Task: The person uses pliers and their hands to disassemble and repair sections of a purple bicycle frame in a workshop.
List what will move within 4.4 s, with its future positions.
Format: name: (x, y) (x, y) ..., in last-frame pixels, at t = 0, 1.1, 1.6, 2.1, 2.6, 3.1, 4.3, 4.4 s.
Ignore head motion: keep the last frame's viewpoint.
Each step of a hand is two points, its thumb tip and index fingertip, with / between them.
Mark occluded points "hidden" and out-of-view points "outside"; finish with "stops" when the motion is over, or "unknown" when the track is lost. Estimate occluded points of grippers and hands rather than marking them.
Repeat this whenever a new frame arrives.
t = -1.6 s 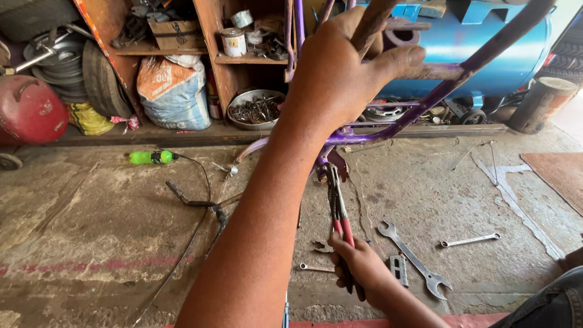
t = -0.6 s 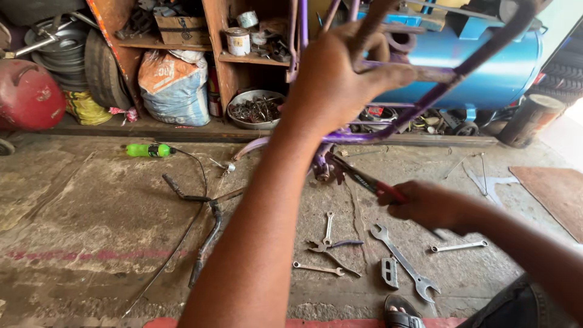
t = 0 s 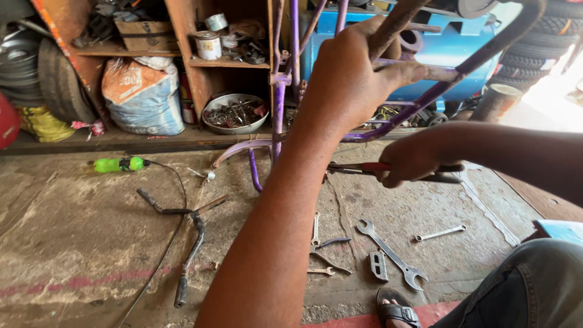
purple bicycle frame: (342, 111) (323, 116) (314, 119) (284, 112) (279, 117) (261, 125) (283, 127) (284, 127)
red-handled pliers: (381, 169) (360, 195) (361, 189) (332, 246) (307, 272) stops
left hand: (429, 66)/(390, 64) (342, 41)/(345, 40) (348, 24)/(350, 19) (276, 27)/(273, 33) (290, 111)/(263, 89) (274, 166)/(269, 171) (279, 178)/(279, 171) (279, 178)/(279, 170)
right hand: (392, 188)/(401, 182) (359, 204)/(366, 207) (368, 197)/(366, 203) (328, 254)/(332, 251) (292, 159)/(289, 173) (289, 183)/(283, 172) (301, 167)/(294, 172) (301, 177)/(295, 171)

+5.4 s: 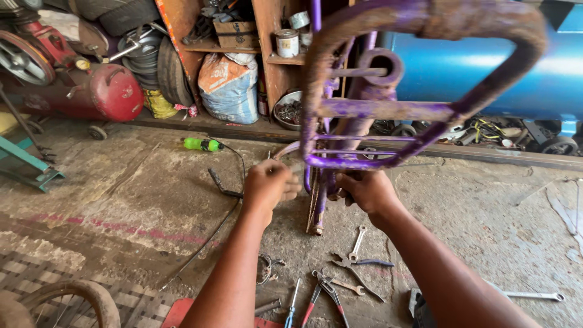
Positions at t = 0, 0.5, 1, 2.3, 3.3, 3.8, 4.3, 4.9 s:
purple bicycle frame: (346, 137) (323, 136) (290, 128) (290, 128) (290, 128) (286, 123) (255, 143) (248, 129)
blue-handled screwdriver: (292, 307) (292, 307) (292, 307) (292, 307) (292, 307) (292, 307) (292, 307) (301, 254)
small metal bolt: (281, 175) (266, 163) (266, 171) (261, 181) (268, 179) hidden hidden hidden
left hand: (289, 171)/(290, 173) (270, 171)/(279, 169) (268, 185)/(269, 162) (264, 193)/(262, 179) (266, 191)/(259, 179) (286, 163)/(254, 151) (297, 154)/(202, 134) (235, 134)/(193, 142)
right hand: (338, 178)/(338, 180) (319, 187)/(322, 188) (289, 165)/(283, 162) (269, 181)/(278, 168) (284, 188)/(294, 176) (329, 223)/(328, 214) (328, 320)/(322, 300) (299, 296)/(306, 291)

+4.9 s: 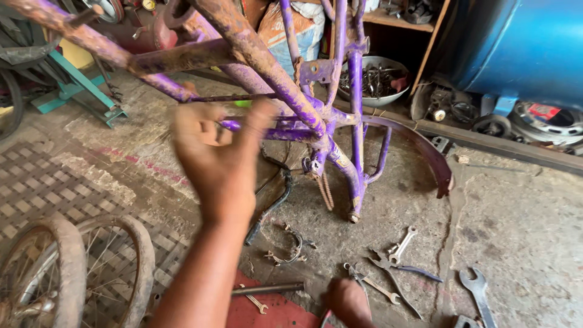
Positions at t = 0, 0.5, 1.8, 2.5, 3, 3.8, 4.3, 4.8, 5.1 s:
purple bicycle frame: (282, 102) (263, 105) (236, 105) (233, 109) (287, 119) (324, 119) (322, 129) (337, 128) (338, 127)
blue-handled screwdriver: (332, 245) (356, 185) (309, 179) (309, 182) (389, 198) (358, 194) (368, 228) (348, 226) (367, 280)
left hand: (263, 109)/(214, 111) (235, 72)/(46, 23) (160, 69)/(70, 47) (184, 66)/(73, 36) (224, 3)/outside (315, 21)/outside (205, 13)/outside (349, 68)/(323, 60) (337, 57)/(272, 41)
right hand: (322, 284)/(330, 281) (360, 194)/(358, 175) (311, 187)/(311, 185) (306, 184)/(318, 187) (400, 197)/(411, 192) (380, 183)/(378, 208) (374, 202)/(371, 214) (363, 198)/(358, 205) (369, 278)/(384, 270)

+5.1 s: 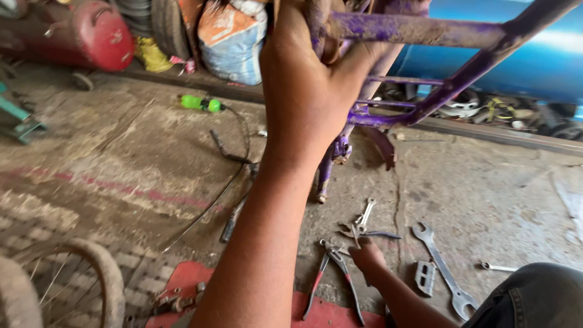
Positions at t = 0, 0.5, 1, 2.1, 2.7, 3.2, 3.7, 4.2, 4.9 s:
purple bicycle frame: (366, 89) (355, 95) (363, 78) (363, 85) (390, 88) (403, 82) (403, 80) (400, 81) (395, 82)
red-handled pliers: (332, 269) (332, 268) (356, 265) (366, 237) (371, 231) (359, 231) (352, 228) (352, 239) (360, 232)
blue-handled screwdriver: (356, 241) (363, 276) stops
left hand: (385, 29)/(336, 17) (352, 49)/(282, 21) (378, 19)/outside (382, 40)/outside (453, 47)/outside (471, 46)/outside (488, 68)/outside (489, 68)/outside (464, 77)/outside
right hand: (348, 248)/(358, 239) (316, 283)/(320, 280) (346, 269)/(351, 267) (345, 234)/(335, 215) (344, 215)/(338, 209) (346, 207)/(339, 202) (338, 212)/(333, 207) (344, 212)/(351, 205) (346, 218)/(351, 205)

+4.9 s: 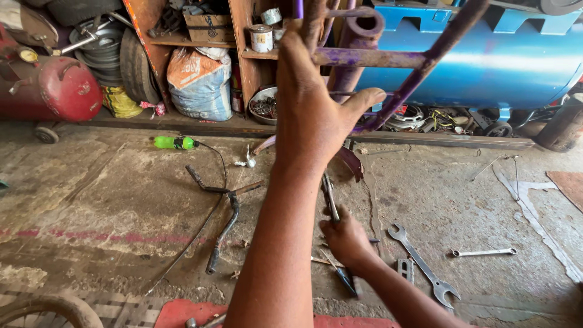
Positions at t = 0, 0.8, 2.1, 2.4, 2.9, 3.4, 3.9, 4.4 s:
purple bicycle frame: (341, 95) (347, 97) (345, 97) (350, 97) stops
red-handled pliers: (334, 215) (335, 230) (330, 225) (336, 227) (343, 226) (343, 224) (337, 232) (337, 236)
left hand: (387, 88)/(299, 19) (377, 87)/(332, 62) (381, 90)/(319, 48) (389, 90)/(335, 46) (391, 88)/(330, 47) (385, 94)/(327, 56) (389, 91)/(329, 50) (387, 90)/(331, 49)
right hand: (322, 221)/(326, 209) (326, 246)/(321, 231) (318, 234)/(317, 237) (317, 234)/(316, 236) (339, 224)/(332, 231) (334, 231)/(333, 231) (321, 237)/(316, 241) (323, 244)/(324, 246)

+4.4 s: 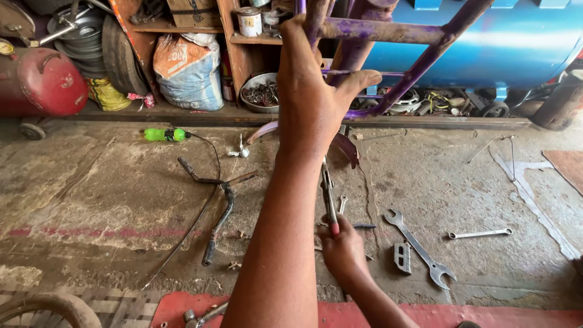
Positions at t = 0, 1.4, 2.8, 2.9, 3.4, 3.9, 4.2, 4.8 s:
purple bicycle frame: (341, 77) (349, 77) (295, 83) (293, 82) (296, 85) (303, 82) (311, 84) (321, 85)
red-handled pliers: (332, 222) (338, 215) (335, 207) (335, 205) (334, 206) (320, 216) (325, 220) (335, 220)
left hand: (379, 67)/(317, 24) (383, 72)/(326, 29) (307, 68)/(227, 34) (304, 70)/(226, 33) (307, 73)/(229, 40) (323, 72)/(237, 27) (334, 76)/(259, 34) (348, 77)/(275, 32)
right hand: (318, 231)/(320, 233) (328, 223)/(328, 227) (338, 196)/(320, 202) (336, 191)/(320, 201) (336, 191)/(325, 202) (312, 225)/(312, 221) (311, 225)/(308, 220) (325, 231)/(323, 230)

